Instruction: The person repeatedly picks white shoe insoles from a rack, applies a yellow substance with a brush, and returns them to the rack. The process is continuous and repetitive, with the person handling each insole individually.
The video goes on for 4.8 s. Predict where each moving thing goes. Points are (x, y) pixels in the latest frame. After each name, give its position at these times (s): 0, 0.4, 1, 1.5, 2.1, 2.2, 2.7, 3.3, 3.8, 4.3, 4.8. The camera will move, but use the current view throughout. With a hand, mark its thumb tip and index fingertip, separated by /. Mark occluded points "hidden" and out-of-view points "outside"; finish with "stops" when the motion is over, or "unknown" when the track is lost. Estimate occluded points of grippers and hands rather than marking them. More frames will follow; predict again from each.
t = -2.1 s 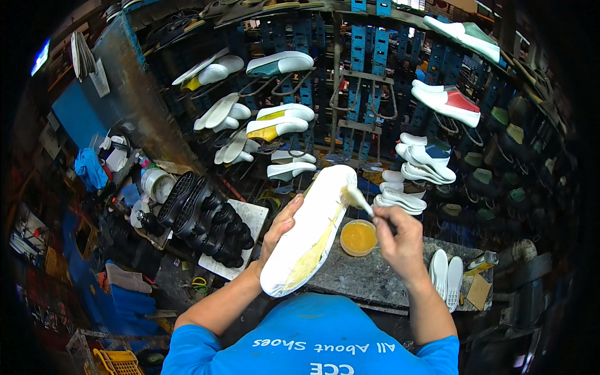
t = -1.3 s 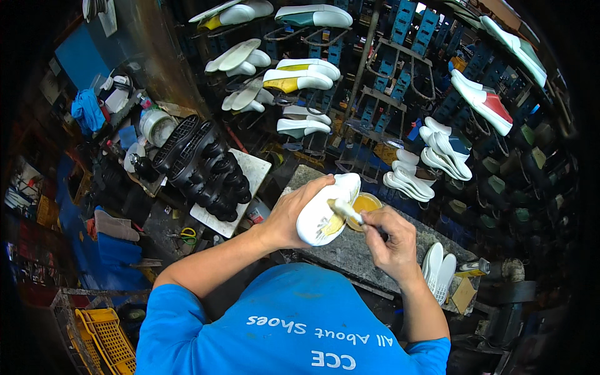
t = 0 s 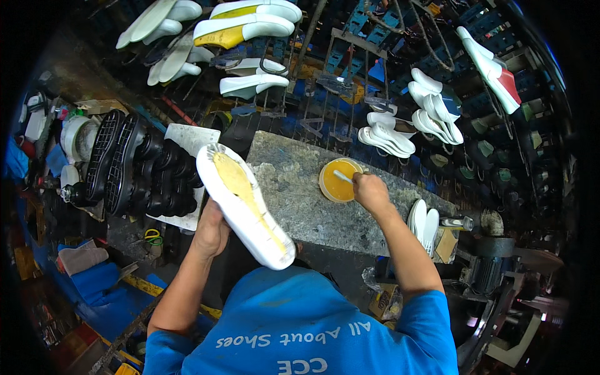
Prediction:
olive and white shoe: (245, 205) (278, 235) (421, 323) (372, 306) (318, 242) (299, 231) (259, 217) (340, 242) (387, 280) (386, 298) (386, 312)
white-handled glue brush: (344, 177) (337, 224) (385, 285) (356, 265) (314, 266) (313, 262) (357, 181) (327, 234) (360, 235) (351, 242) (362, 250)
left hand: (214, 204)/(233, 179) (220, 201)/(249, 179) (364, 249)/(358, 195) (333, 209)/(344, 212) (288, 183)/(312, 192) (279, 186)/(303, 194) (262, 243)/(256, 211) (287, 243)/(289, 203) (314, 255)/(337, 217) (321, 279)/(322, 229) (300, 272)/(309, 221)
right hand: (356, 189)/(354, 185) (354, 228)/(351, 224) (407, 274)/(409, 275) (378, 269)/(377, 268) (337, 272)/(336, 272) (338, 264)/(337, 263) (370, 199)/(369, 196) (348, 250)/(342, 242) (377, 252)/(374, 244) (383, 244)/(378, 238) (382, 246)/(377, 240)

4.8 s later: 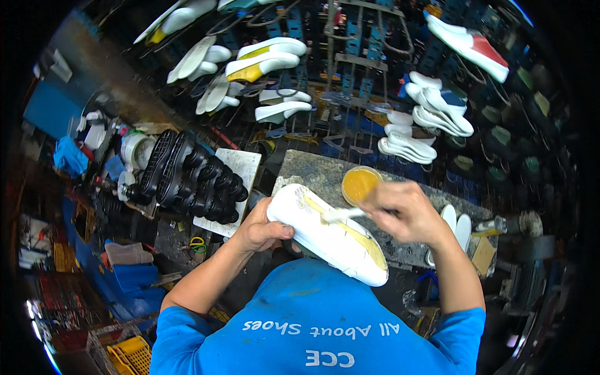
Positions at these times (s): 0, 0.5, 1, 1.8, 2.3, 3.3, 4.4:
olive and white shoe: (326, 234) (346, 232) (258, 128) (240, 11) (240, 6) stops
white-handled glue brush: (343, 215) (349, 223) (428, 200) (364, 232) (424, 264) (402, 257) (353, 205)
white shoe sole: (447, 221) (447, 221) (447, 221) (447, 221) (447, 221) (323, 203) (285, 184)
left hand: (289, 233)/(308, 201) (290, 223)/(309, 198) (229, 158)/(240, 131) (197, 18)/(204, 21) (378, 198)/(377, 199) (314, 206)/(316, 191) (292, 196)/(299, 183)
right hand: (363, 212)/(357, 206) (377, 226)/(372, 217) (429, 213)/(428, 213) (363, 246)/(361, 244) (413, 270)/(415, 269) (403, 270)/(405, 263) (364, 222)/(360, 215)

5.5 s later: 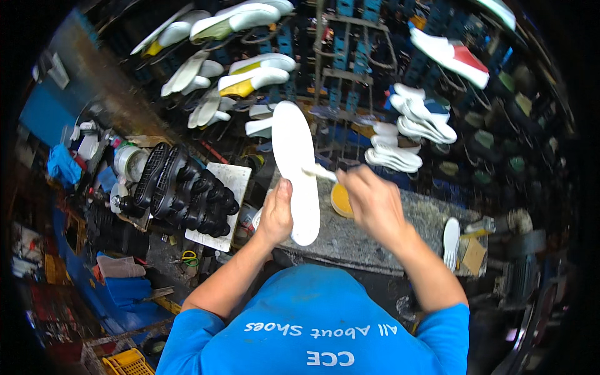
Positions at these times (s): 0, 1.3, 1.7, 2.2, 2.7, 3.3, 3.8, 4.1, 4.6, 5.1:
white-handled glue brush: (322, 172) (327, 223) (326, 221) (320, 205) (328, 202) (335, 200) (345, 220) (357, 211) (351, 213) (358, 209)
white shoe sole: (295, 172) (311, 226) (301, 197) (278, 165) (288, 167) (259, 190) (267, 65) (262, 64) stops
left hand: (279, 178)/(304, 178) (296, 218)/(319, 225) (288, 194)/(309, 191) (257, 164)/(283, 147) (235, 172)/(294, 148) (229, 174)/(263, 174) (256, 43)/(263, 47) (249, 56)/(248, 58) (277, 218)/(267, 197) (274, 213)/(269, 210)
right hand: (352, 204)/(340, 187) (343, 236)/(338, 227) (348, 236)/(340, 224) (344, 223)/(336, 212) (336, 215)/(329, 204) (349, 217)/(346, 212) (351, 234)/(349, 233) (368, 223)/(366, 219) (368, 215)/(365, 210) (365, 224)/(362, 219)

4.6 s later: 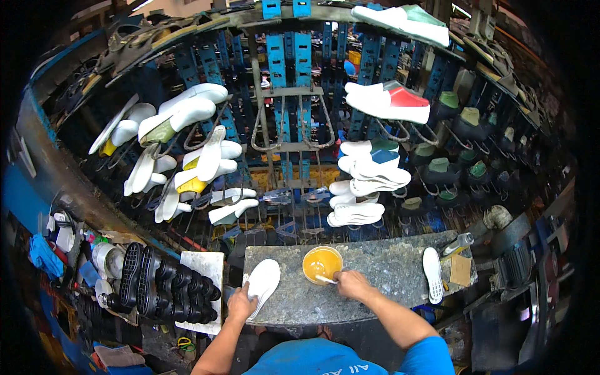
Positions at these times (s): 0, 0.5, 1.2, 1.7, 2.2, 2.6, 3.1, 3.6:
white-handled glue brush: (326, 279) (332, 274) (277, 265) (285, 285) (295, 300) (322, 260) (314, 322) (301, 310)
white shoe sole: (262, 286) (259, 287) (253, 275) (254, 284) (251, 262) (271, 299) (289, 313) (274, 290)
left hand: (258, 299)/(244, 281) (254, 295)/(249, 292) (237, 283)/(267, 267) (242, 288)/(267, 280) (243, 266)/(259, 263) (284, 311)/(268, 290) (277, 305)/(300, 307) (263, 287)/(277, 274)
right hand: (343, 277)/(338, 273) (342, 285)/(339, 282) (299, 282)/(292, 271) (318, 296)/(306, 288) (318, 306)/(309, 299) (336, 267)/(333, 265) (330, 320)/(325, 317) (323, 314)/(315, 308)

